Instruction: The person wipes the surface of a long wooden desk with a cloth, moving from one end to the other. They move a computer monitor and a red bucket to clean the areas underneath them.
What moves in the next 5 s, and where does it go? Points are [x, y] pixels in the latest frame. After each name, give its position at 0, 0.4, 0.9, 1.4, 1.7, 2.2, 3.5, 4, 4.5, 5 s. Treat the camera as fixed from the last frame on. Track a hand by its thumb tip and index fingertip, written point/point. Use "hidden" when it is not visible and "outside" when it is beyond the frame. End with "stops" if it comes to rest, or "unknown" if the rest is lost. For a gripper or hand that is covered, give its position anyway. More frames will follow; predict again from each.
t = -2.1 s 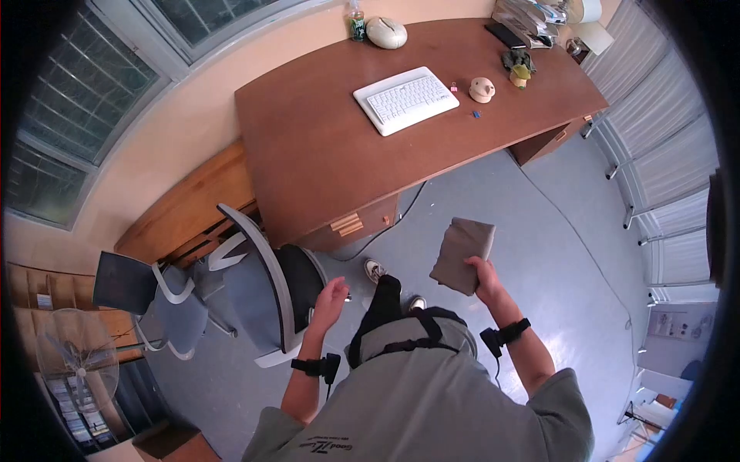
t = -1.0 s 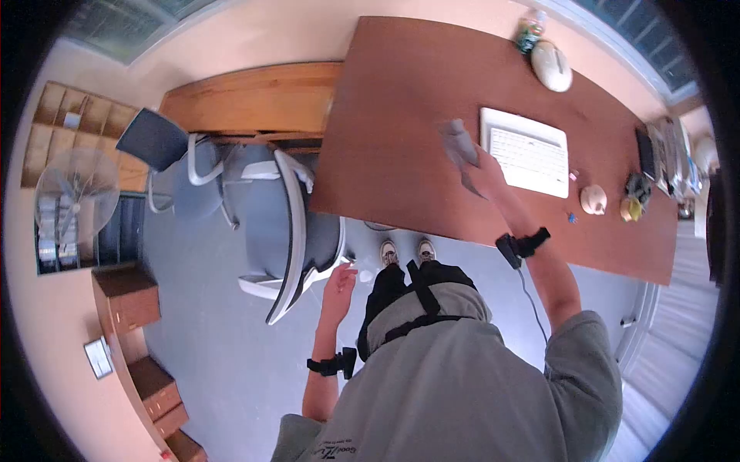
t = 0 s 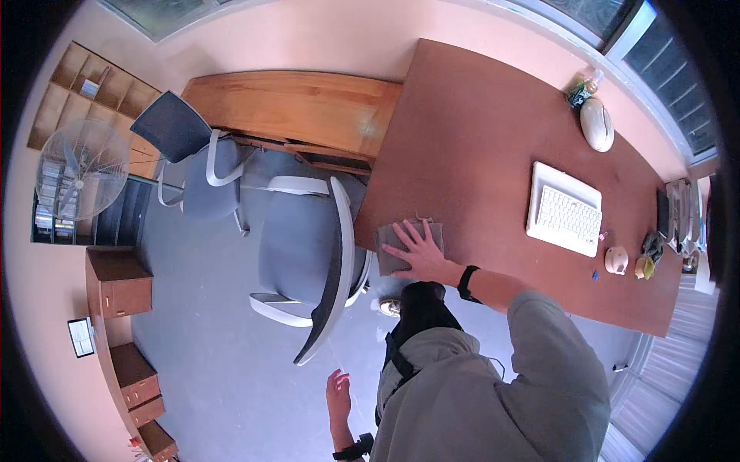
folded gray cloth: [410, 248] [415, 230] [438, 179] [424, 176] [448, 172] [440, 201] [456, 108] [385, 213] [391, 283] [340, 455]
left hand: [346, 379]/[340, 370] [362, 358]/[355, 351] [362, 353]/[355, 344] [369, 353]/[361, 345] [366, 344]/[357, 336] [374, 337]/[368, 326] [381, 374]/[371, 367] [391, 396]/[380, 390] [398, 432]/[386, 428] outside/[360, 460]
right hand: [396, 269]/[389, 240] [410, 213]/[407, 186] [430, 202]/[421, 176] [415, 205]/[408, 178] [446, 197]/[439, 170] [438, 227]/[426, 198] [439, 117]/[449, 98] [384, 240]/[373, 210] [413, 295]/[391, 278] [337, 449]/[339, 446]

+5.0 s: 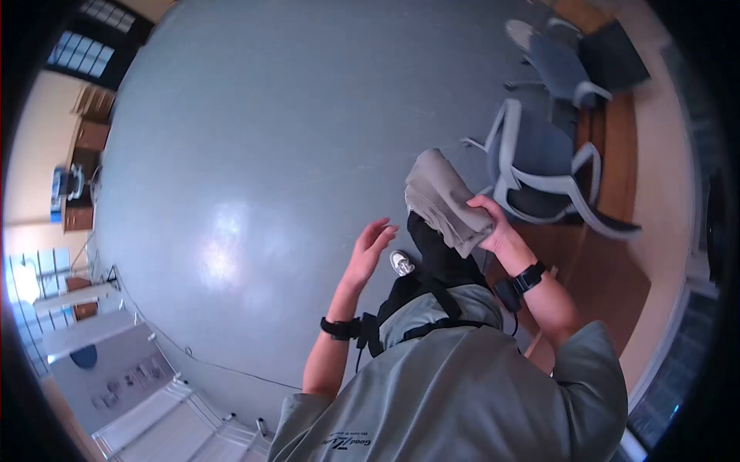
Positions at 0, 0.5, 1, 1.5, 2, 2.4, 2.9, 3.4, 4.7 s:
folded gray cloth: [445, 201] [332, 104] [250, 44] outside outside outside outside outside outside
left hand: [388, 230]/[390, 221] [306, 105]/[312, 108] [239, 48]/[245, 51] outside/[256, 5] outside outside outside outside outside
right hand: [471, 201]/[446, 198] [355, 71]/[341, 95] [253, 39]/[260, 36] outside outside outside outside outside outside

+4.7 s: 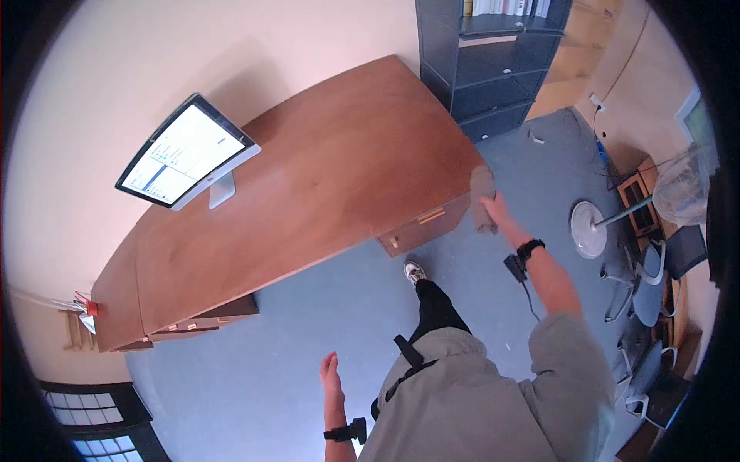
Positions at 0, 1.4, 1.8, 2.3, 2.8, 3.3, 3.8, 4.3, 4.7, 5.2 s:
folded gray cloth: [483, 198] [390, 147] [407, 191] [447, 120] [338, 228] [435, 104] [353, 98] [369, 92] [431, 87] [441, 164]
left hand: [336, 357]/[335, 353] [332, 251]/[330, 251] [338, 227]/[336, 225] [331, 254]/[329, 254] [307, 260]/[305, 262] [330, 229]/[329, 231] [312, 258]/[309, 263] [309, 241]/[305, 244] [323, 233]/[321, 235] [336, 227]/[334, 227]
right hand: [480, 199]/[486, 193] [395, 160]/[388, 145] [417, 206]/[404, 188] [440, 129]/[446, 112] [345, 234]/[328, 227] [432, 112]/[437, 98] [352, 107]/[351, 95] [370, 100]/[368, 90] [428, 97]/[430, 83] [449, 179]/[438, 156]

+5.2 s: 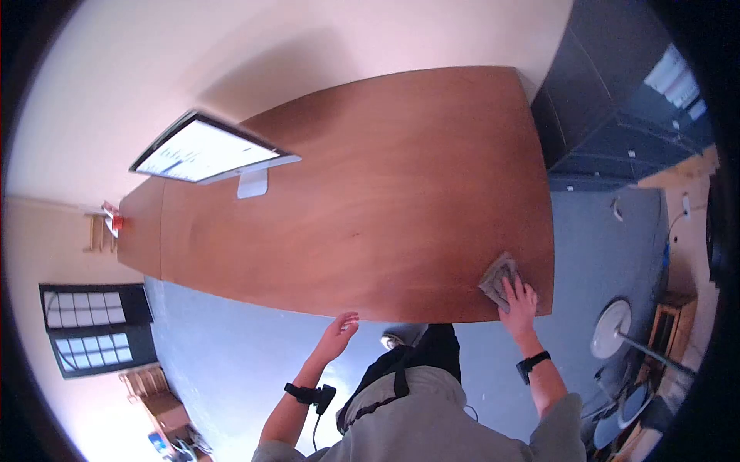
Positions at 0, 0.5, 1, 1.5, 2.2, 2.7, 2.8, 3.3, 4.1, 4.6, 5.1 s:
folded gray cloth: [504, 284] [469, 270] [279, 313] [383, 276] [436, 173] [362, 128] [344, 130] [280, 218] [259, 256] [395, 238] [214, 230]
left hand: [355, 326]/[355, 315] [297, 368]/[299, 360] [258, 389]/[260, 384] [245, 352]/[248, 346] [236, 314]/[240, 312] [230, 324]/[233, 323] [227, 324]/[231, 323] [225, 318]/[229, 315] [227, 320]/[230, 318] [224, 318]/[229, 315] [197, 360]/[200, 358]
right hand: [502, 305]/[506, 276] [453, 285]/[472, 265] [292, 326]/[274, 308] [375, 289]/[388, 270] [422, 168]/[446, 163] [353, 131]/[366, 116] [333, 138]/[342, 121] [282, 228]/[275, 209] [265, 266]/[256, 251] [379, 235]/[401, 229] [215, 241]/[214, 227]

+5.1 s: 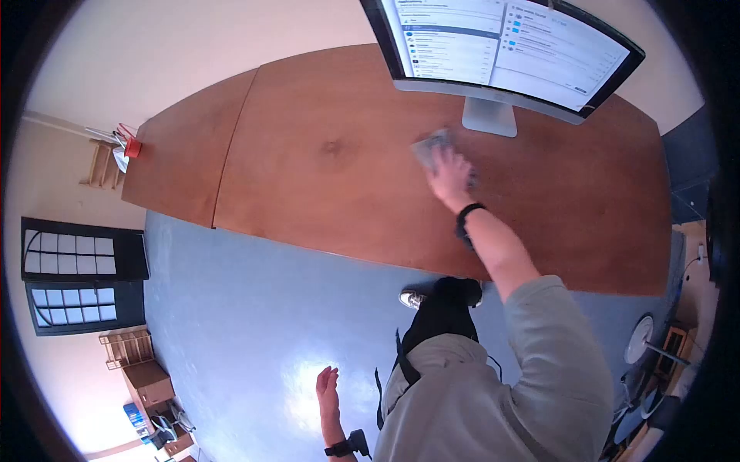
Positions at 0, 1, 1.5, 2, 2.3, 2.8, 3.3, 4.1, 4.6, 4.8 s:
folded gray cloth: [438, 155] [547, 214] [365, 155] [518, 219] [510, 198] [362, 208] [487, 229] [234, 205] [216, 217] [265, 205]
left hand: [334, 373]/[331, 367] [297, 305]/[299, 299] [277, 269]/[279, 264] [297, 234]/[301, 228] [288, 243]/[291, 239] [277, 249]/[280, 245] [266, 253]/[271, 247] [207, 329]/[213, 326] [187, 290]/[192, 288] [178, 260]/[182, 258]
right hand: [433, 173]/[440, 151] [531, 209]/[552, 216] [361, 174]/[362, 153] [501, 222]/[520, 214] [491, 198]/[513, 194] [367, 233]/[360, 211] [469, 230]/[491, 225] [234, 218]/[232, 201] [223, 231]/[213, 216] [265, 222]/[266, 203]

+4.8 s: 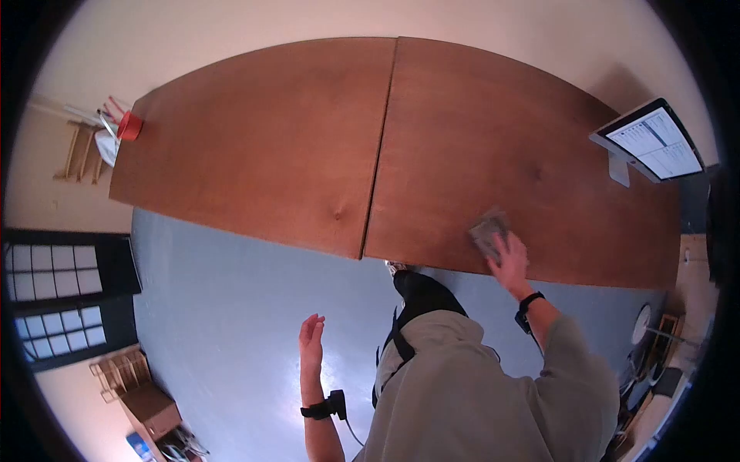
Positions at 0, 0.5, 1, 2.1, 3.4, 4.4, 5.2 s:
folded gray cloth: [493, 236] [505, 159] [460, 206] [567, 221] [582, 219] [363, 182] [395, 222]
left hand: [320, 324]/[318, 316] [298, 311]/[297, 305] [305, 265]/[303, 259] [300, 291]/[299, 285] [320, 267]/[319, 259] [297, 290]/[294, 284] [271, 290]/[273, 283]
right hand: [490, 257]/[497, 235] [489, 164]/[507, 154] [464, 230]/[464, 208] [552, 214]/[569, 218] [570, 210]/[584, 218] [367, 202]/[357, 184] [399, 247]/[393, 225]

